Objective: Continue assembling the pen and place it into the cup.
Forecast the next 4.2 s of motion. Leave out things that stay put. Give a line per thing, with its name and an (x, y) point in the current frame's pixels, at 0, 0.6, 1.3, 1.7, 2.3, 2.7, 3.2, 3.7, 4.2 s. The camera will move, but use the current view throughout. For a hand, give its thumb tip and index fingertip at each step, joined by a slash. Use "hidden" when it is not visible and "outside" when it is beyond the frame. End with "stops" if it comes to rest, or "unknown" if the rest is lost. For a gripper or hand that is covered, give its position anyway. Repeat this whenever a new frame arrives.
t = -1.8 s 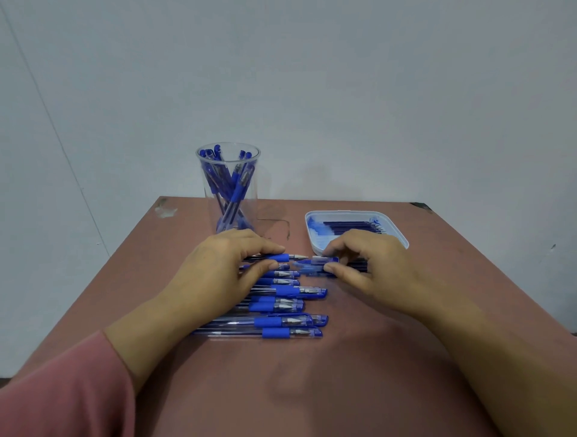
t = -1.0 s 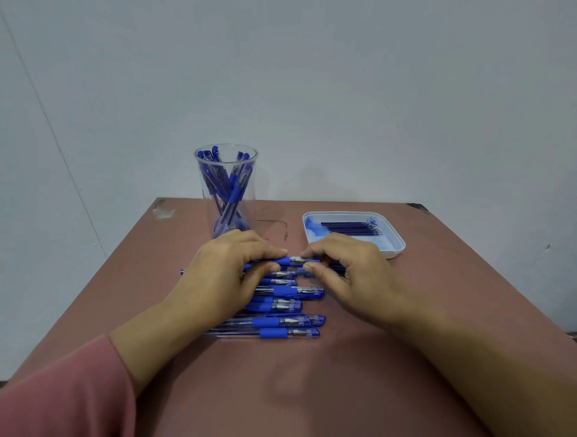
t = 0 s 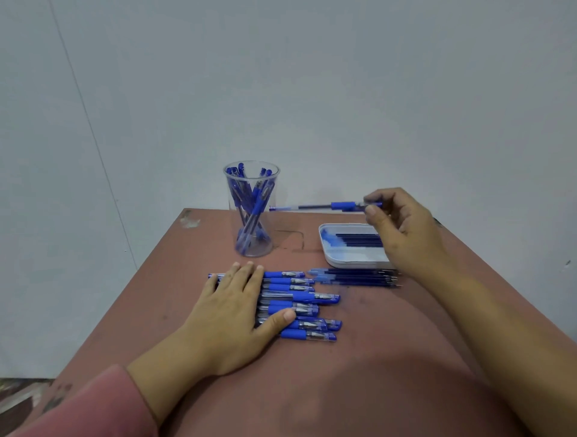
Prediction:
blue gel pen: (328, 206) (272, 169) hidden hidden hidden hidden hidden hidden hidden
blue gel pen: (284, 296) (284, 296) (284, 296) (284, 295) (300, 260) (299, 263) (304, 269) (286, 261) (300, 268)
clear pen cap with blue clip: (368, 206) (292, 149) hidden hidden hidden hidden hidden hidden hidden
clear pen cap with blue clip: (326, 299) (326, 299) (326, 299) (326, 297) (337, 260) (329, 260) (328, 266) (351, 292) (355, 306)
silver pen tip cone: hidden hidden hidden hidden hidden hidden hidden (311, 258) (324, 266)
left hand: (288, 312)/(264, 258) (288, 313)/(265, 259) (287, 311)/(265, 258) (287, 309)/(264, 258) (319, 269)/(323, 249) (311, 264)/(319, 249) (310, 267)/(326, 263) (282, 266)/(303, 250) (302, 270)/(312, 255)
right hand: (366, 207)/(364, 200) (295, 148)/(296, 138) (321, 284)/(315, 276) (325, 304)/(321, 293) (334, 266)/(339, 258) (328, 265)/(333, 259) (334, 266)/(333, 261) (352, 293)/(356, 289) (328, 261)/(325, 272)

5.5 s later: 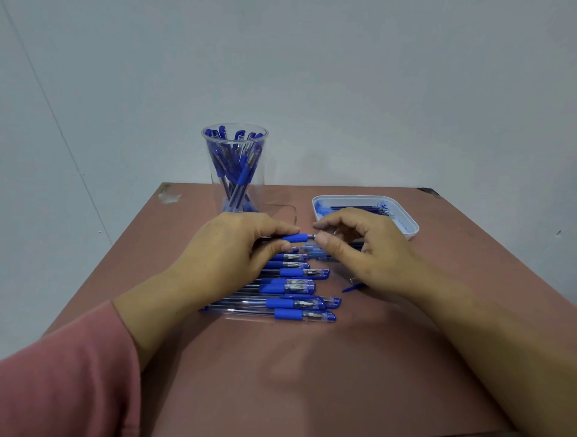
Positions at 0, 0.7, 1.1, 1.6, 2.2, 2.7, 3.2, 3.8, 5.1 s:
blue gel pen: (288, 238) (291, 238) (289, 239) (280, 236) (283, 241) (287, 241) (290, 243) (277, 232) (277, 232)
silver pen tip cone: (315, 237) (316, 238) (316, 239) (341, 244) (329, 264) stops
blue ink refill: hidden hidden hidden (311, 234) (314, 241) (322, 241) (338, 243) (353, 239) (347, 243)
left hand: (288, 243)/(300, 225) (288, 243)/(300, 225) (288, 244)/(300, 227) (279, 238)/(290, 226) (282, 243)/(295, 229) (286, 245)/(301, 230) (288, 247)/(301, 232) (278, 236)/(288, 221) (276, 238)/(288, 222)
right hand: (315, 237)/(313, 231) (316, 238)/(314, 227) (315, 244)/(314, 235) (340, 246)/(335, 246) (340, 246)/(329, 242) (335, 243)/(330, 239) (329, 249)/(316, 229) (358, 240)/(344, 235) (360, 220)/(353, 213)

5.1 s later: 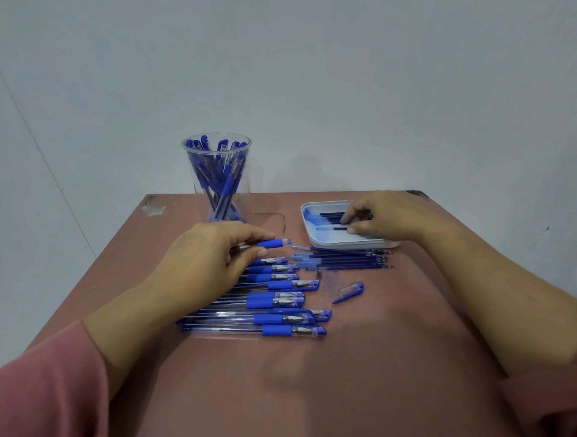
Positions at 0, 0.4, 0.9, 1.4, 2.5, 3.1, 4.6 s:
blue gel pen: (264, 243) (262, 243) (263, 239) (265, 243) (273, 248) (273, 249) (277, 252)
silver pen tip cone: (319, 274) (319, 274) (319, 274) (319, 274) (319, 274) (321, 271) (304, 249)
blue ink refill: (353, 228) (350, 220) (344, 234) (330, 245) (316, 245) (304, 247) hidden
left hand: (263, 250)/(275, 232) (263, 248)/(274, 230) (262, 245)/(274, 228) (269, 249)/(279, 232) (276, 254)/(286, 237) (276, 254)/(286, 237) (279, 258)/(290, 239)
right hand: (350, 226)/(342, 220) (345, 218)/(343, 217) (343, 240)/(330, 231) (331, 252)/(316, 244) (321, 252)/(316, 236) (326, 270)/(310, 260) (306, 250)/(302, 242)

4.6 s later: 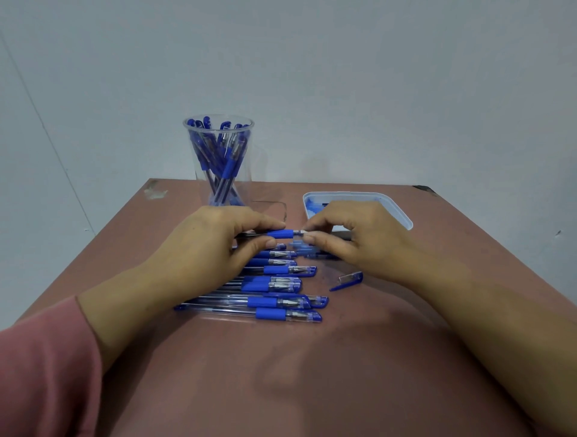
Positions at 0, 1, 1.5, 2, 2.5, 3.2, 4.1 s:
blue gel pen: (274, 234) (274, 233) (279, 234) (273, 231) (277, 234) (277, 221) (255, 96)
clear pen cap with blue clip: (347, 280) (347, 280) (347, 280) (339, 268) (320, 231) (322, 215) (298, 74)
left hand: (276, 240)/(288, 223) (274, 238)/(285, 221) (276, 235)/(286, 221) (274, 235)/(285, 219) (281, 239)/(291, 223) (277, 235)/(275, 198) (255, 282)/(246, 230)
right hand: (305, 234)/(301, 227) (304, 233)/(302, 228) (305, 240)/(305, 232) (339, 269)/(337, 262) (309, 239)/(307, 230) (305, 219)/(308, 213) (288, 77)/(313, 59)

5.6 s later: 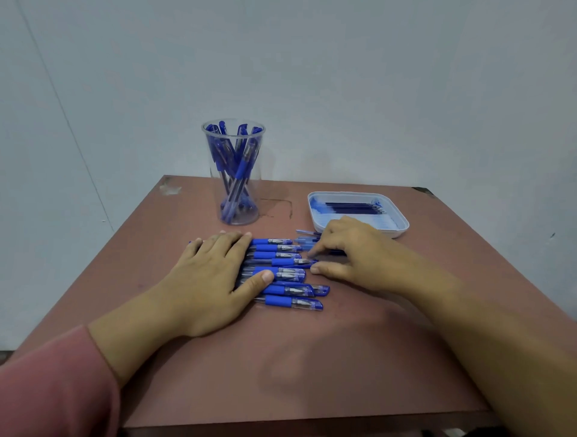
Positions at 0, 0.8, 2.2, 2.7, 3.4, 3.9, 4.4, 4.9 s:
blue gel pen: (268, 261) (281, 226) (280, 233) (285, 236) (283, 238) (284, 234) (284, 234) (274, 225)
clear pen cap with blue clip: (307, 263) (318, 224) (323, 268) stops
silver pen tip cone: hidden hidden (308, 233) (311, 237) (308, 238) (306, 235) (304, 236) (325, 244)
left hand: (265, 269)/(254, 226) (296, 230)/(300, 214) (283, 238)/(296, 218) (289, 240)/(301, 223) (286, 240)/(298, 223) (289, 239)/(300, 220) (287, 237)/(299, 220) (274, 230)/(287, 212)
right hand: (310, 267)/(302, 256) (320, 225)/(320, 219) (322, 264)/(321, 254) (307, 241)/(309, 237) (303, 244)/(307, 237) (305, 230)/(304, 238) (305, 233)/(299, 224) (327, 237)/(315, 240)

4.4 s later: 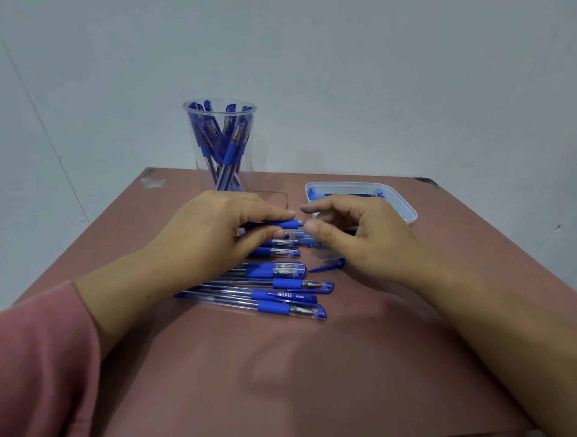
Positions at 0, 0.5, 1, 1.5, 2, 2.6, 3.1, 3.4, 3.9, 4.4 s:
blue gel pen: (279, 224) (269, 216) (270, 219) (275, 221) (277, 223) (271, 216) (273, 218) (273, 218) (268, 215) (268, 216)
silver pen tip cone: (305, 223) (328, 235) (319, 252) stops
blue ink refill: hidden (299, 215) (302, 218) (314, 219) (323, 224) (353, 209) (345, 228) (359, 258) stops
left hand: (284, 228)/(298, 209) (269, 221)/(283, 201) (271, 223)/(285, 203) (281, 224)/(292, 205) (279, 230)/(291, 210) (279, 220)/(286, 203) (277, 223)/(288, 205) (276, 224)/(289, 204) (272, 221)/(285, 201) (272, 223)/(284, 203)
right hand: (304, 223)/(297, 213) (329, 229)/(315, 232) (323, 235)/(305, 233) (325, 222)/(319, 215) (309, 231)/(301, 210) (357, 212)/(345, 208) (337, 231)/(326, 223) (337, 233)/(332, 217) (350, 204)/(339, 196) (350, 207)/(347, 204)

